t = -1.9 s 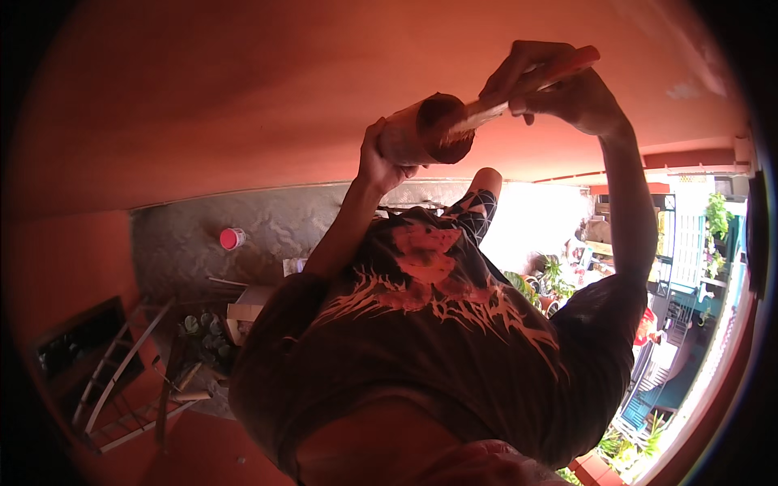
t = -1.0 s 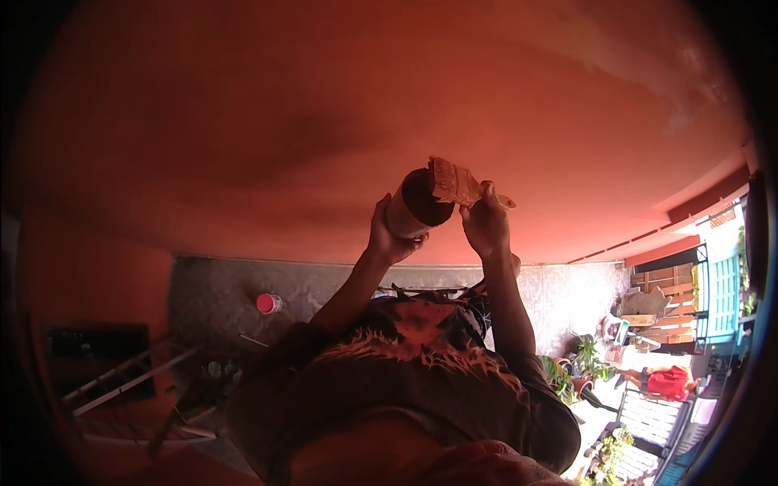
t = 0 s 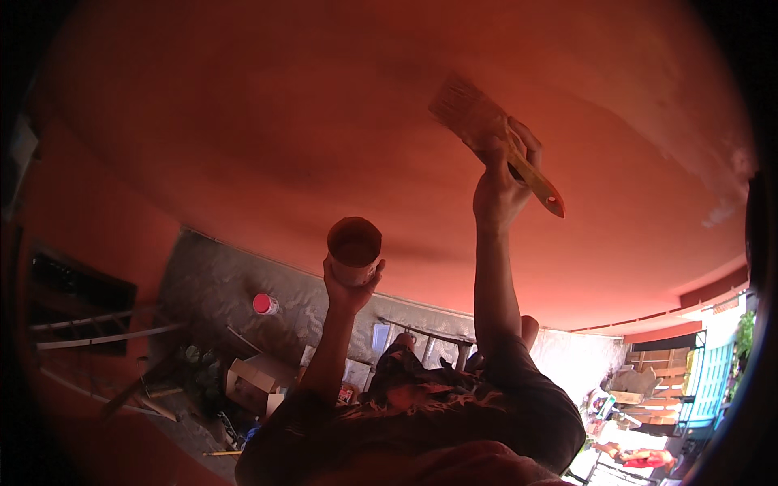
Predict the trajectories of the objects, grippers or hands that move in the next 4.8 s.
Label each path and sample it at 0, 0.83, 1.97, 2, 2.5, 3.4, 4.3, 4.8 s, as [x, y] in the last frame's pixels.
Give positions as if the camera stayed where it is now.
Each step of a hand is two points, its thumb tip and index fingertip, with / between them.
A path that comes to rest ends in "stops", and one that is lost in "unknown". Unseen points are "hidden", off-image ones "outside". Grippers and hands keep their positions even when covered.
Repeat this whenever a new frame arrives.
cylindrical paint cup: [354, 250] [359, 248] [430, 234] [432, 234] [440, 249] [437, 253] [457, 248] [461, 245]
paintbrush with red-tipped handle: [498, 143] [634, 206] [575, 169] [601, 167] [606, 168] [507, 133] [663, 190] [648, 189]
left hand: [328, 251]/[360, 241] [337, 251]/[366, 243] [413, 233]/[446, 240] [417, 232]/[450, 240] [423, 254]/[455, 252] [422, 259]/[450, 253] [446, 250]/[474, 254] [449, 247]/[478, 256]
right hand: [495, 140]/[510, 120] [625, 172]/[631, 162] [579, 166]/[584, 152] [594, 168]/[598, 156] [590, 166]/[618, 150] [509, 134]/[523, 111] [657, 185]/[657, 182] [642, 186]/[659, 177]

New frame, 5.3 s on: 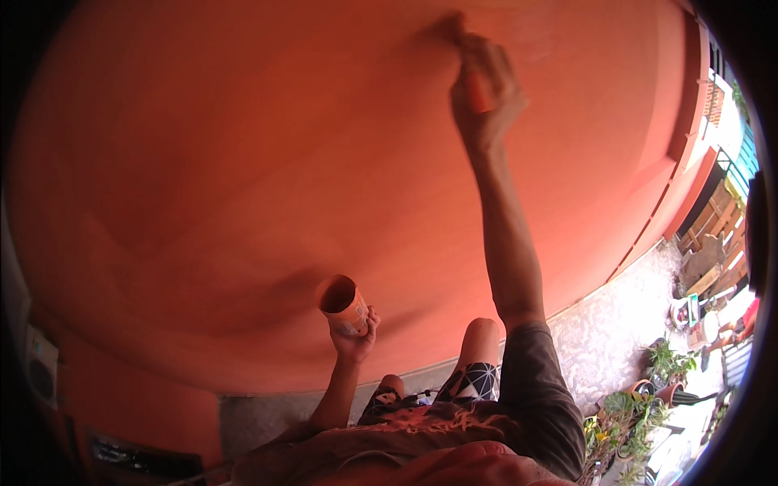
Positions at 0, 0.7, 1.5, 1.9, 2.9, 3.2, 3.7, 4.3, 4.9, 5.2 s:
cylindrical paint cup: [343, 305] [352, 296] [353, 296] [355, 295] [357, 296] [355, 301] [350, 306] [335, 314] [320, 331] [316, 335]
paintbrush with red-tipped handle: [472, 63] [475, 56] [433, 76] [569, 65] [414, 140] [570, 94] [513, 94] [466, 105] [359, 163] [490, 124]
left hand: [332, 311]/[364, 304] [336, 302]/[370, 299] [344, 301]/[376, 299] [348, 301]/[376, 295] [347, 301]/[382, 298] [346, 306]/[381, 302] [339, 312]/[372, 304] [326, 323]/[359, 312] [314, 339]/[345, 328] [309, 343]/[338, 330]
right hand: [460, 64]/[463, 40] [467, 51]/[469, 36] [415, 85]/[409, 66] [552, 60]/[558, 40] [396, 140]/[389, 125] [559, 77]/[559, 70] [507, 86]/[509, 81] [450, 102]/[454, 93] [339, 163]/[337, 150] [471, 104]/[480, 94]

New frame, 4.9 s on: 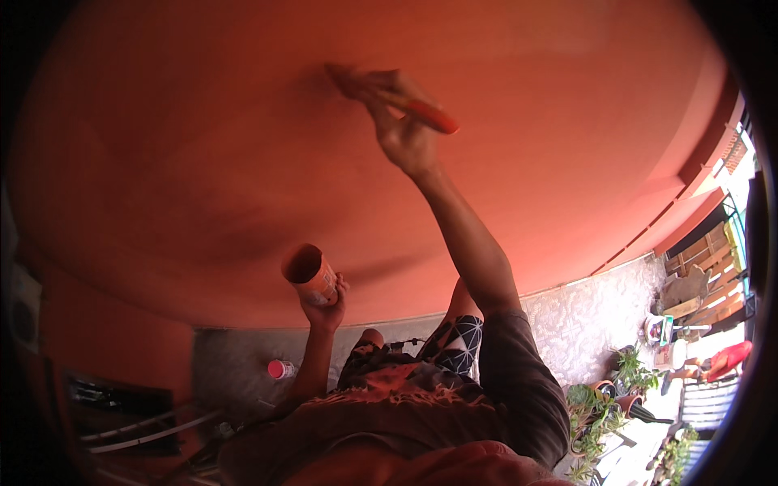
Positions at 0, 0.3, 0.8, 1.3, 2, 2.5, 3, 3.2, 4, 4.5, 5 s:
cylindrical paint cup: [310, 273] [305, 277] [304, 275] [296, 290] [284, 290] [272, 283] [230, 292] [223, 295] [217, 295] stops
paintbrush with red-tipped handle: [389, 97] [539, 89] [423, 78] [298, 163] [270, 182] [439, 109] [224, 194] [333, 129] [244, 140] [182, 185] [269, 137]
left hand: [302, 282]/[336, 272] [297, 284]/[329, 274] [297, 284]/[330, 271] [286, 297]/[318, 281] [272, 301]/[298, 281] [257, 294]/[282, 276] [221, 302]/[246, 280] [214, 303]/[239, 285] [209, 304]/[236, 286] stops
right hand: [367, 93]/[367, 79] [522, 64]/[535, 57] [407, 78]/[403, 63] [301, 154]/[287, 145] [266, 170]/[253, 148] [435, 111]/[438, 87] [208, 178]/[203, 174] [323, 122]/[338, 111] [231, 135]/[240, 122] [180, 187]/[172, 175] [256, 118]/[256, 111]

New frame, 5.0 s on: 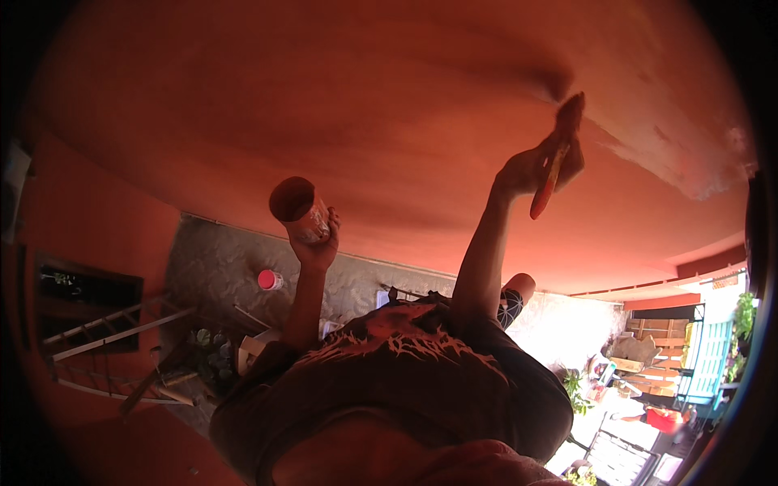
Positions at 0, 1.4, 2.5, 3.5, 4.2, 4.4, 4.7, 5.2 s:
cylindrical paint cup: [300, 210] [381, 208] [407, 212] [417, 210] [428, 208] [423, 209] [433, 217] [403, 195]
paintbrush with red-tipped handle: [559, 151] [460, 166] [431, 194] [455, 182] [456, 192] [456, 207] [453, 219] [458, 155]
left hand: [286, 217]/[326, 205] [351, 205]/[381, 198] [372, 201]/[408, 194] [379, 196]/[418, 189] [389, 196]/[422, 193] [389, 194]/[422, 194] [395, 198]/[427, 197] [369, 193]/[399, 185]
right hand: [552, 123]/[556, 118] [449, 167]/[461, 153] [412, 205]/[422, 194] [435, 192]/[449, 179] [444, 207]/[440, 200] [456, 215]/[444, 217] [474, 219]/[459, 220] [466, 149]/[467, 141]

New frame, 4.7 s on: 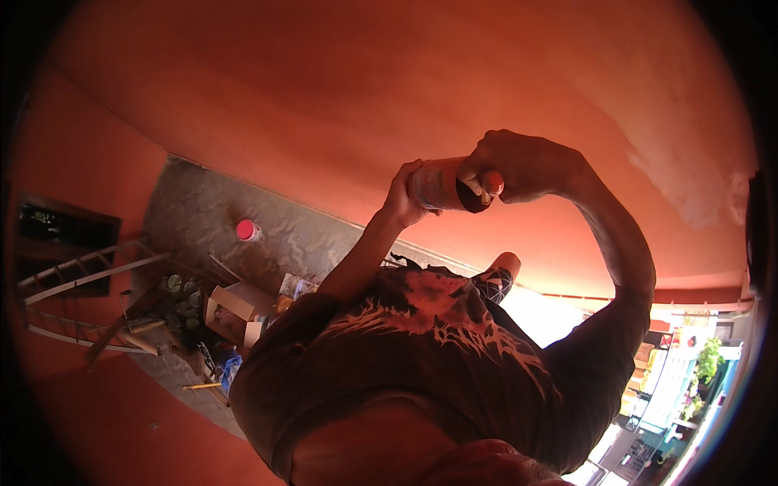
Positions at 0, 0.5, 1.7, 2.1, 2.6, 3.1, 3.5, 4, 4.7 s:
cylindrical paint cup: [446, 185] [420, 157] [378, 169] [365, 184] [365, 187] stops
paintbrush with red-tipped handle: [481, 186] [496, 126] outside [447, 137] [398, 54] [409, 106] [416, 141] [436, 45] [441, 49]
left hand: [411, 158]/[443, 164] [386, 148]/[417, 146] [346, 173]/[368, 163] [335, 190]/[355, 178] [337, 194]/[360, 182] [335, 201]/[360, 187] [332, 200]/[353, 188] [326, 196]/[351, 183] [333, 196]/[357, 184]
right hand: [501, 191]/[487, 189] [505, 122]/[506, 115] outside [457, 129]/[438, 128] [398, 75]/[393, 58] outside [416, 149]/[413, 133] [436, 55]/[422, 43] [438, 66]/[421, 53]

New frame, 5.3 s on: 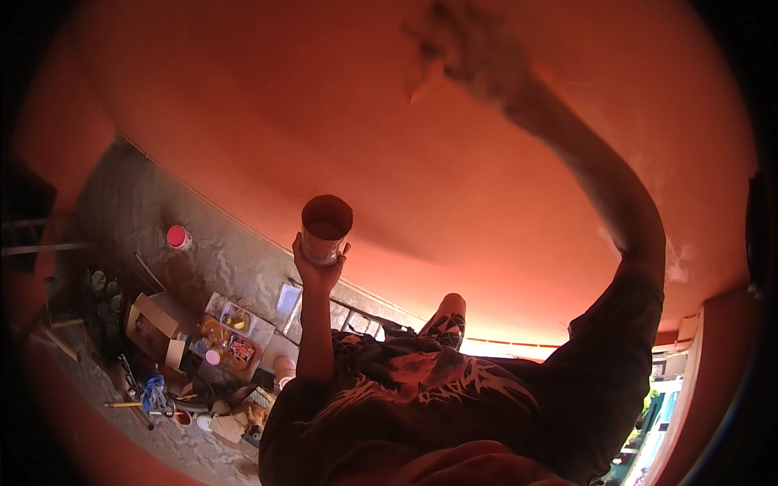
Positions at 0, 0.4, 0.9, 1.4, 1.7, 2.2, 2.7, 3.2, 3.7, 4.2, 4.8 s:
cylindrical paint cup: [325, 228] [317, 237] [318, 240] [312, 231] [315, 228] [338, 235] [334, 234] [352, 233] [406, 238] [422, 253] [444, 273]
paintbrush with red-tipped handle: [428, 58] [407, 145] [434, 178] [413, 77] [455, 206] [491, 146] [452, 92] [483, 249] [490, 271] [488, 262] [509, 286]
left hand: [295, 231]/[320, 221] [289, 242]/[312, 229] [289, 245]/[312, 232] [287, 234]/[314, 226] [290, 230]/[318, 221] [311, 236]/[338, 227] [312, 236]/[342, 229] [329, 230]/[365, 228] [389, 226]/[414, 236] [407, 239]/[425, 248] [432, 258]/[449, 266]
right hand: [425, 53]/[425, 34] [416, 154]/[392, 151] [421, 207]/[434, 187] [418, 80]/[415, 64] [463, 199]/[461, 188] [487, 161]/[487, 148] [474, 103]/[462, 97] [477, 248]/[482, 241] [502, 275]/[496, 271] [502, 269]/[495, 263] [511, 284]/[509, 282]

